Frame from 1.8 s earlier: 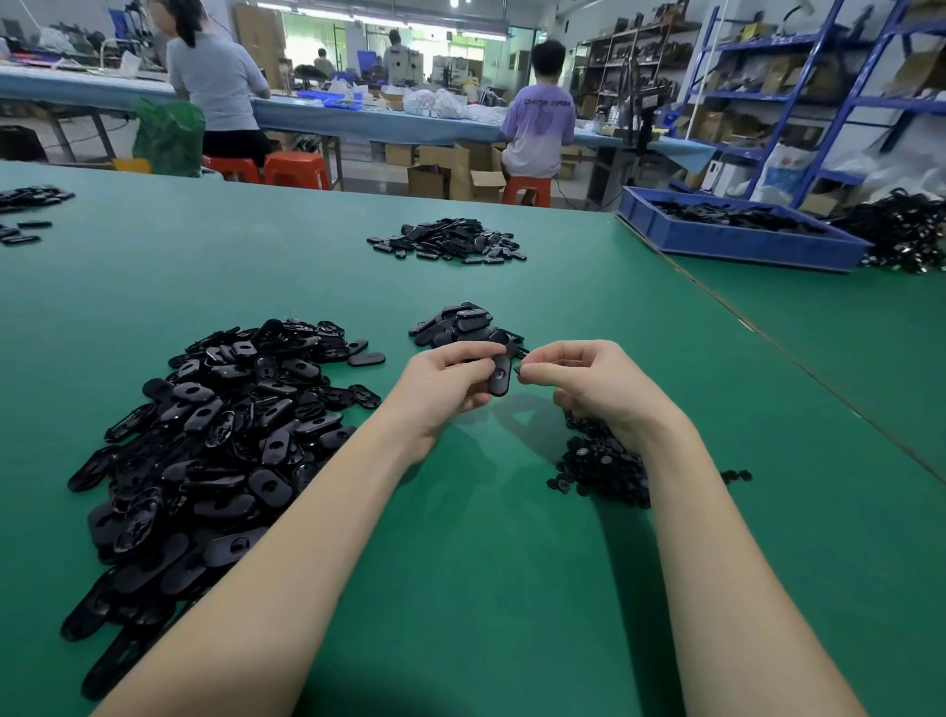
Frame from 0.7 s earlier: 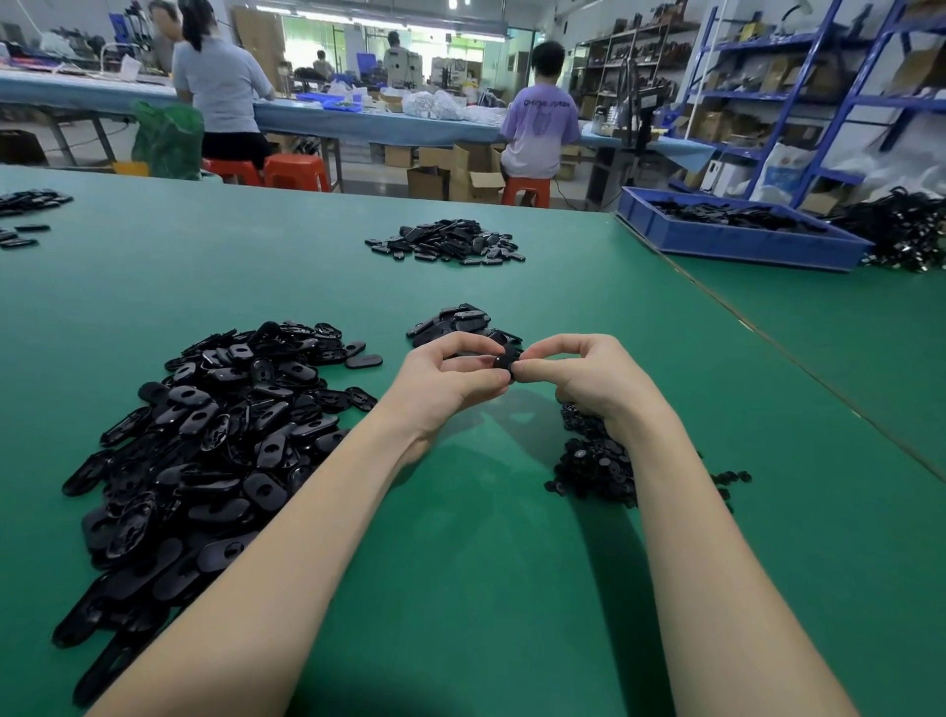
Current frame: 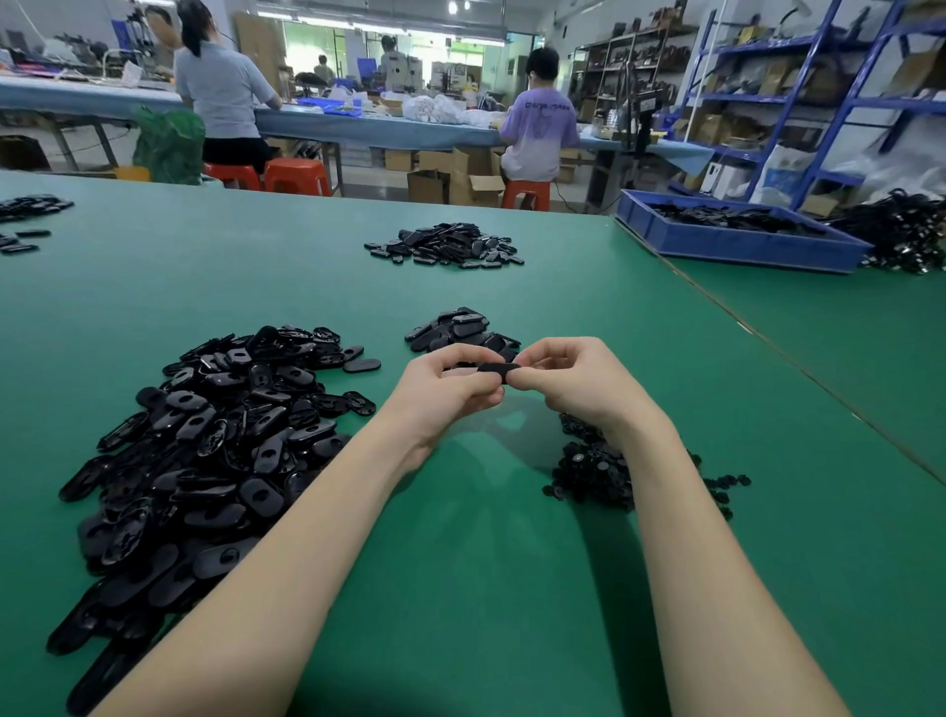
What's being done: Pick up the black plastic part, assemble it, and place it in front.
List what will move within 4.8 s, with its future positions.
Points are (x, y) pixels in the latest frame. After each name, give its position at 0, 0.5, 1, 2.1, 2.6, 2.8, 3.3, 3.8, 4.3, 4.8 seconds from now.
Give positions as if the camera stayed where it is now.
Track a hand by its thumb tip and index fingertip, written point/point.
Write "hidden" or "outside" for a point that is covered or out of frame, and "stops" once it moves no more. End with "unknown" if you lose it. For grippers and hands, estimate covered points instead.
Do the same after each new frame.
black oval plastic part: (498, 368) (493, 373) (497, 373) (495, 379) (473, 326) (481, 322) hidden hidden hidden hidden
black oval plastic part: hidden hidden hidden hidden hidden hidden hidden hidden (420, 378) (500, 404)
left hand: (497, 386)/(502, 366) (496, 387)/(498, 373) (499, 386)/(502, 372) (497, 393)/(499, 377) (475, 335)/(470, 323) (486, 318)/(477, 311) (467, 371)/(466, 367) (357, 401)/(366, 377) (418, 357)/(416, 370) (484, 384)/(492, 386)
right hand: (506, 375)/(513, 374) (503, 378)/(511, 378) (507, 378)/(517, 380) (506, 385)/(521, 385) (499, 382)/(499, 389) (496, 384)/(496, 392) (491, 396)/(491, 403) (486, 408)/(488, 416) (489, 402)/(491, 410) (569, 392)/(560, 398)

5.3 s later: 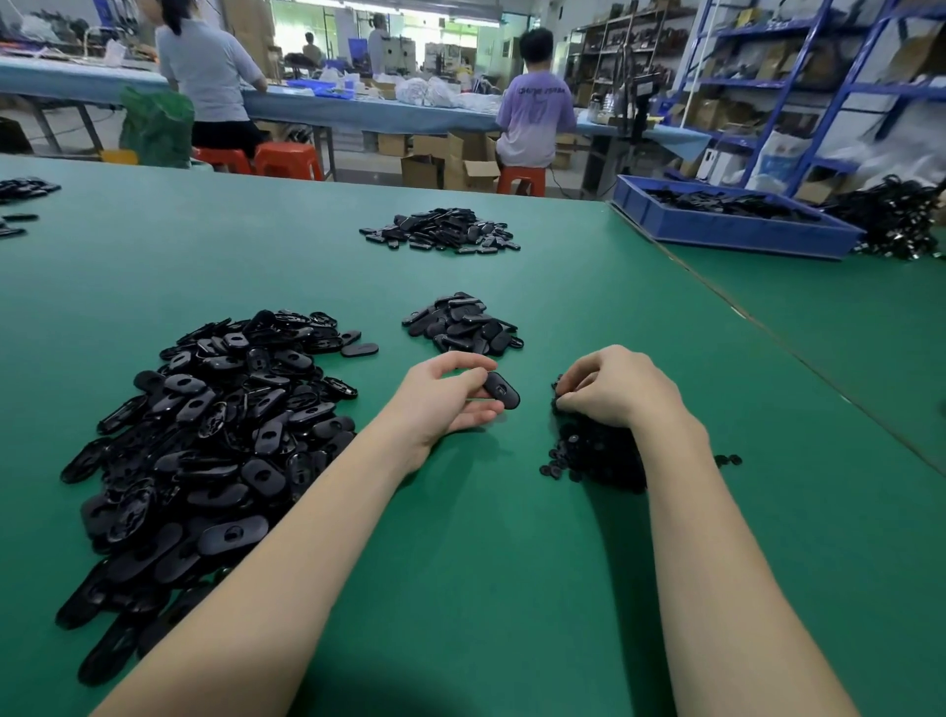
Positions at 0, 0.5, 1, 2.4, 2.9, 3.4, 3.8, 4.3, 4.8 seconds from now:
black oval plastic part: (501, 389) (495, 385) (480, 370) (481, 365) (485, 368) (478, 371) (470, 371) (466, 374) (469, 365)
small black round insert: (556, 398) (552, 394) (488, 366) (490, 367) hidden hidden hidden hidden hidden
left hand: (480, 376)/(496, 370) (473, 374)/(486, 377) (465, 363)/(474, 365) (464, 355)/(468, 358) (474, 355)/(480, 354) (472, 376)/(480, 364) (468, 380)/(473, 367) (470, 384)/(468, 371) (468, 374)/(473, 359)
right hand: (567, 399)/(560, 395) (560, 391)/(555, 390) (496, 372)/(491, 362) (492, 375)/(496, 370) (485, 372)/(493, 368) (475, 369)/(485, 367) (478, 376)/(483, 373) (477, 382)/(486, 380) (481, 365)/(488, 361)

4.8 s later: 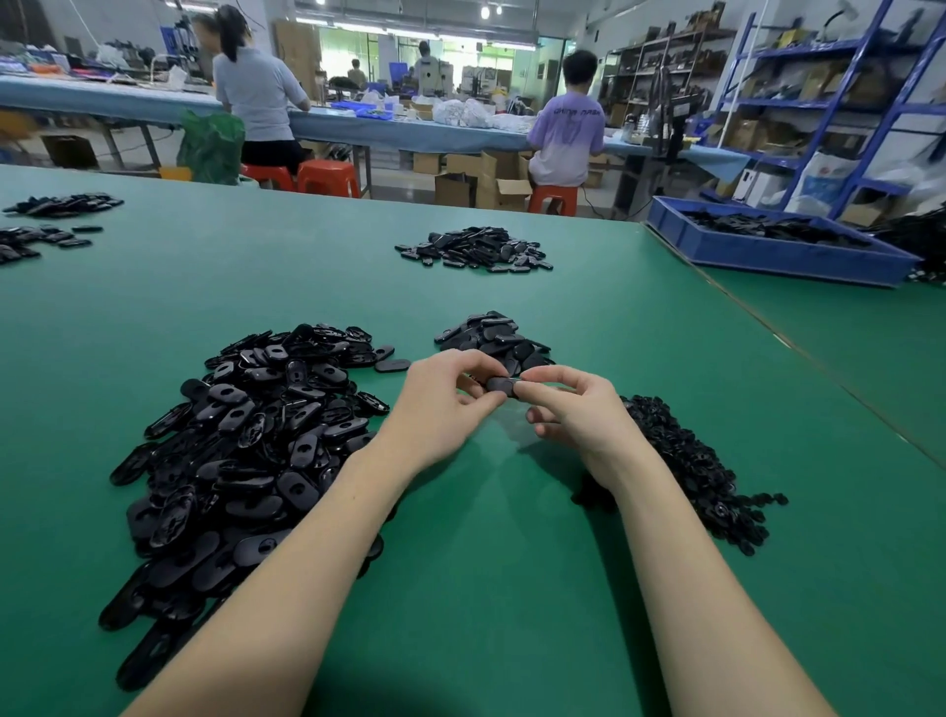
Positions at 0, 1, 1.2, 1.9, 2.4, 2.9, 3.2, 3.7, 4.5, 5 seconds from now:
black oval plastic part: (501, 386) (502, 329) hidden hidden hidden hidden hidden hidden hidden hidden
black oval plastic part: (372, 404) (372, 404) (372, 404) (416, 397) (449, 391) (520, 412) (520, 409) (517, 408) (497, 396) (495, 393)
left hand: (500, 395)/(506, 381) (512, 334)/(501, 332) (496, 378)/(499, 374) (379, 403)/(396, 379) (452, 369)/(456, 371) (505, 398)/(509, 396) (506, 401)/(510, 395) (501, 401)/(506, 396) (484, 415)/(485, 391) (487, 417)/(486, 391)
right hand: (513, 386)/(521, 382) (515, 376)/(510, 397) (505, 389)/(503, 407) (473, 406)/(474, 416) (489, 401)/(486, 409) (580, 407)/(576, 415) (586, 442)/(589, 422) (600, 428)/(599, 417) (512, 383)/(512, 385) (518, 389)/(514, 384)

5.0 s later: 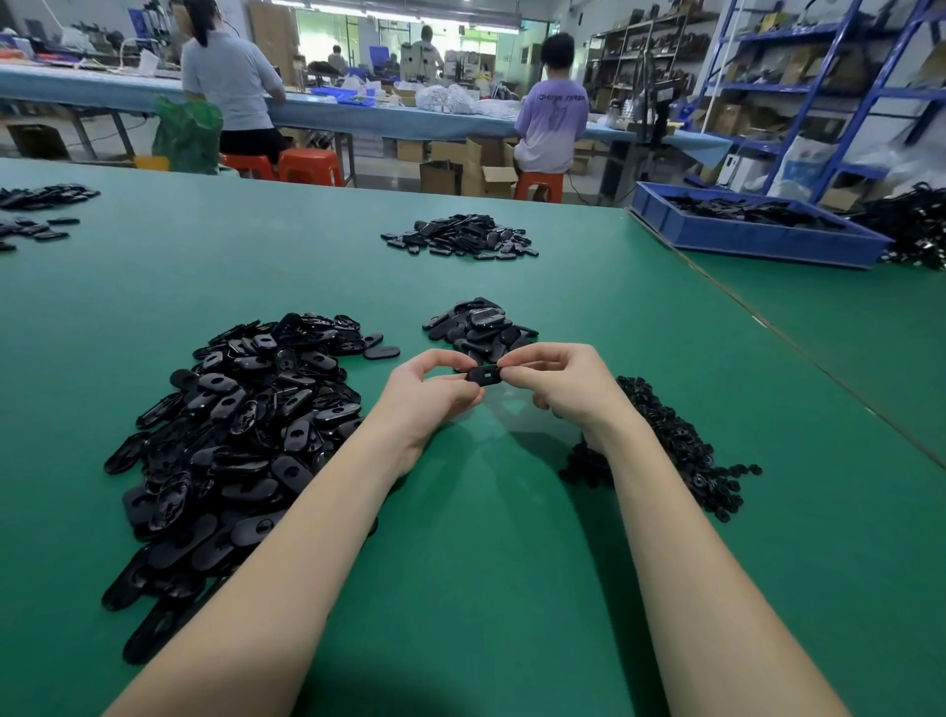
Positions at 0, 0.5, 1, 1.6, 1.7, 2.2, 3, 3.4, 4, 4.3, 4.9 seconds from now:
black oval plastic part: (483, 375) (482, 374) (489, 374) (489, 382) (484, 381) (476, 378) (479, 343) (474, 335) hidden hidden hidden
left hand: (475, 400)/(474, 374) (483, 398)/(476, 373) (485, 398)/(477, 374) (478, 386)/(480, 376) (479, 391)/(481, 378) (476, 389)/(477, 377) (476, 349)/(477, 333) (478, 341)/(477, 324) (495, 388)/(491, 385) (432, 383)/(441, 384) (359, 425)/(388, 409)
right hand: (505, 371)/(501, 367) (493, 376)/(496, 371) (493, 378)/(503, 370) (490, 383)/(498, 384) (490, 387)/(498, 389) (485, 389)/(500, 387) (490, 357)/(494, 375) (490, 359)/(490, 378) (511, 346)/(490, 381) (470, 369)/(468, 400) (452, 389)/(468, 399)

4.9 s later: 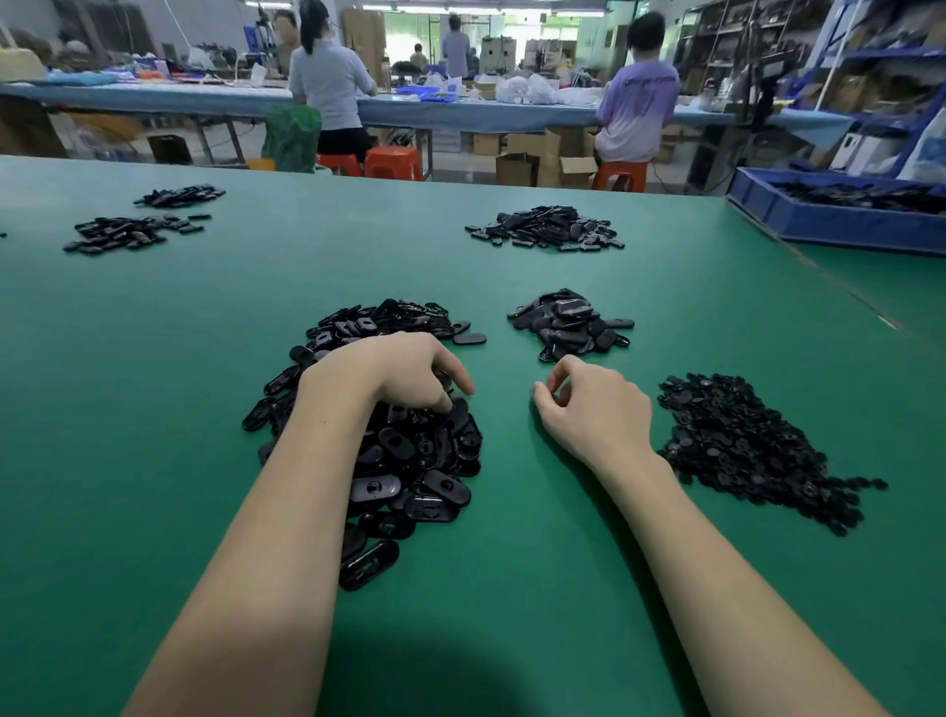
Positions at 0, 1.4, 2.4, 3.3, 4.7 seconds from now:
black oval plastic part: hidden (605, 395) (602, 402) (578, 375) (580, 359)
small black round insert: hidden hidden (656, 452) (591, 373) (584, 359)
left hand: (451, 406)/(478, 393) (596, 394)/(592, 381) (596, 399)/(592, 388) (564, 381)/(571, 360) (568, 368)/(568, 345)
right hand: (539, 378)/(554, 389) (630, 434)/(630, 431) (657, 452)/(651, 443) (594, 378)/(595, 372) (581, 356)/(585, 361)

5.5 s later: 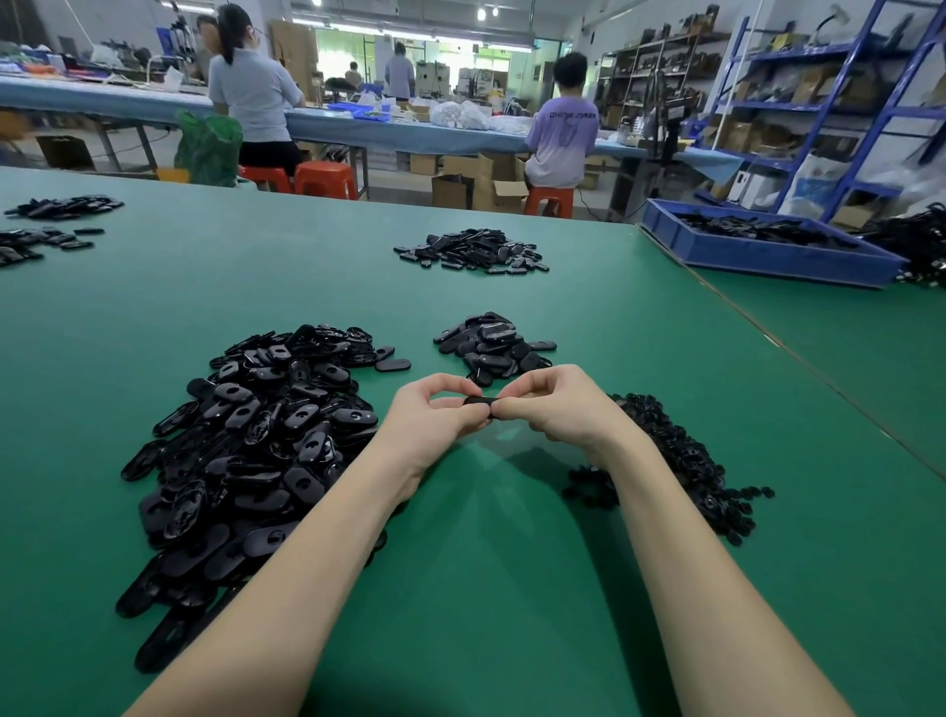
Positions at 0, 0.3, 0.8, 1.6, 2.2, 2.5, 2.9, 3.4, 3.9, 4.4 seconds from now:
black oval plastic part: (479, 402) (483, 404) (495, 398) (489, 343) hidden hidden hidden hidden hidden hidden
black oval plastic part: hidden hidden hidden hidden hidden hidden (360, 417) (363, 409) (491, 409) (522, 443)
left hand: (486, 415)/(480, 397) (489, 420)/(482, 402) (489, 408)/(496, 394) (493, 350)/(489, 338) (452, 367)/(457, 368) (359, 368)/(375, 366) (353, 423)/(362, 408) (358, 415)/(370, 399) (495, 420)/(500, 404) (527, 451)/(530, 435)
right hand: (491, 406)/(501, 406) (490, 409)/(505, 409) (505, 393)/(512, 391) (510, 400)/(511, 402) (491, 411)/(493, 416) (436, 426)/(442, 433) (432, 432)/(440, 436) (436, 432)/(442, 437) (516, 422)/(522, 432) (569, 477)/(564, 466)

